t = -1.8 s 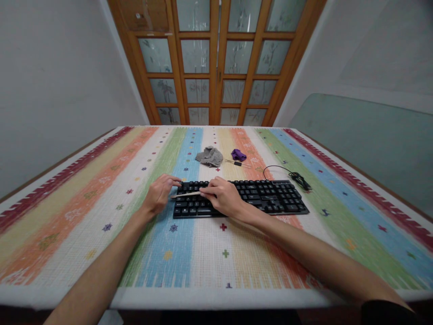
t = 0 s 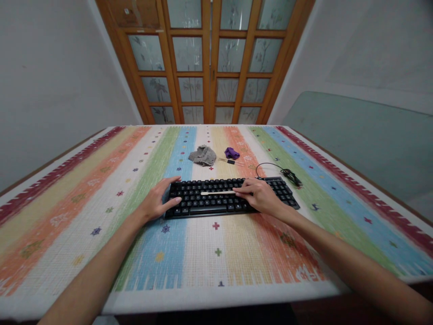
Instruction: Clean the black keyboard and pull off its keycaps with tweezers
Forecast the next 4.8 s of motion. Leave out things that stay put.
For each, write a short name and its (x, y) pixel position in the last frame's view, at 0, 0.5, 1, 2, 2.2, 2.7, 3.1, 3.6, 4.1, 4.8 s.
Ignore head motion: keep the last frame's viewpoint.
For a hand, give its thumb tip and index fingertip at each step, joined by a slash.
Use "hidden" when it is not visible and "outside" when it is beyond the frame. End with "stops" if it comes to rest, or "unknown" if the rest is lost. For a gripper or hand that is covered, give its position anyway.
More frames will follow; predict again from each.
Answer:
white cleaning toothbrush: (222, 192) (235, 192) (248, 192) (272, 190) (273, 190) (282, 190) (288, 190) (292, 188) (303, 188) (298, 182)
right hand: (236, 192)/(231, 191) (249, 192)/(243, 192) (263, 191)/(256, 191) (287, 189)/(281, 189) (289, 188)/(282, 188) (296, 187)/(290, 188) (302, 188)/(296, 189) (304, 186)/(299, 187) (319, 190)/(312, 187) (317, 185)/(310, 183)

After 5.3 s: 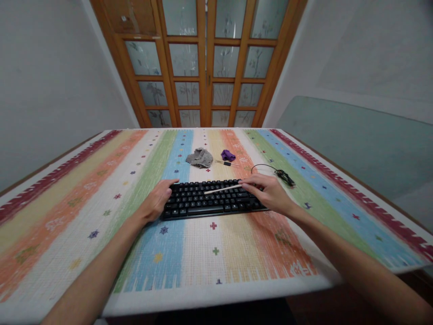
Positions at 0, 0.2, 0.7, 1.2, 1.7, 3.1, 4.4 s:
white cleaning toothbrush: (227, 188) (204, 190) (185, 194) (183, 198) (183, 198) (197, 199) (234, 197)
left hand: (168, 189)/(178, 181) (163, 187)/(176, 184) (170, 191)/(172, 196) (175, 201)/(172, 204) (175, 202)/(172, 206) (177, 204)/(182, 194) (178, 198)/(181, 181)
right hand: (243, 185)/(239, 187) (218, 186)/(215, 189) (190, 192)/(188, 194) (192, 198)/(185, 198) (188, 198)/(183, 199) (210, 198)/(207, 199) (246, 196)/(241, 197)

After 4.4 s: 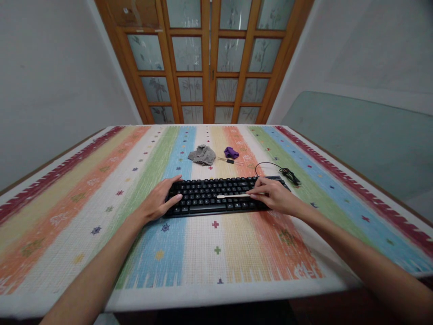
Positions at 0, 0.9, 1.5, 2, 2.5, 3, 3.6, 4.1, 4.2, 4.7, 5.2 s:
white cleaning toothbrush: (237, 196) (263, 194) (283, 191) (292, 193) (303, 193) (310, 194) (279, 181) (191, 201) (186, 202) stops
right hand: (250, 194)/(244, 195) (276, 193)/(271, 194) (298, 187)/(293, 191) (305, 192)/(300, 195) (313, 192)/(310, 195) (323, 194)/(319, 195) (296, 182)/(290, 185) (208, 199)/(204, 202) (200, 199)/(198, 202) (191, 205)/(191, 207) (199, 205)/(200, 208)

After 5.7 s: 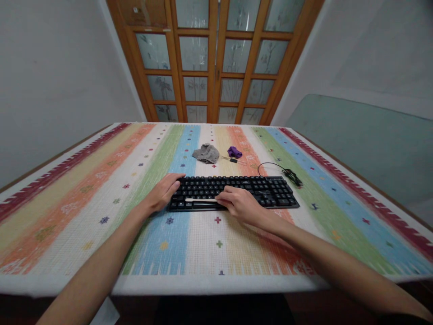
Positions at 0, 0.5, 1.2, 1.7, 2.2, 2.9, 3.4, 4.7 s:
white cleaning toothbrush: (205, 200) (217, 200) (226, 199) (235, 198) (245, 199) (264, 198) (276, 198) (293, 194)
right hand: (220, 201)/(219, 205) (232, 200)/(228, 203) (240, 199)/(235, 202) (250, 198)/(244, 201) (260, 199)/(255, 201) (279, 197)/(273, 200) (290, 196)/(285, 199) (307, 193)/(303, 197)

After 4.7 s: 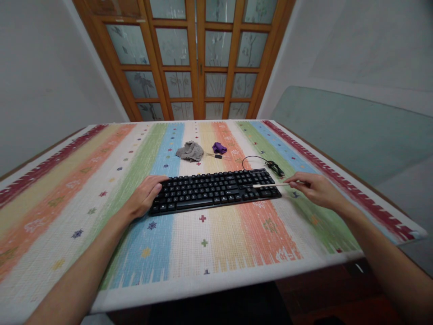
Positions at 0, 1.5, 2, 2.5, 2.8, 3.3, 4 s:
white cleaning toothbrush: (275, 185) (300, 183) (234, 189) (168, 210) (170, 208) (184, 206) (210, 201)
right hand: (287, 183)/(284, 187) (312, 179)/(310, 182) (252, 187)/(247, 190) (185, 207)/(183, 209) (185, 205)/(185, 207) (201, 202)/(197, 204) (225, 196)/(221, 198)

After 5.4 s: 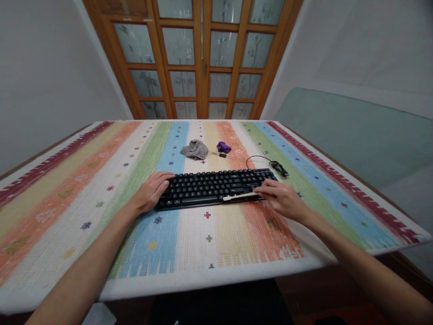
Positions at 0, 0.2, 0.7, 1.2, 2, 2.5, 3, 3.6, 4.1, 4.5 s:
white cleaning toothbrush: (243, 195) (248, 195) (267, 191) (264, 195) (271, 196) (284, 195) (292, 194) (299, 194) (310, 185) (292, 181)
right hand: (259, 191)/(252, 195) (265, 191)/(258, 194) (284, 189)/(276, 191) (281, 191)/(273, 193) (288, 193)/(280, 197) (301, 192)/(293, 195) (308, 192)/(301, 196) (316, 192)/(307, 195) (329, 186)/(320, 188) (308, 185)/(301, 185)

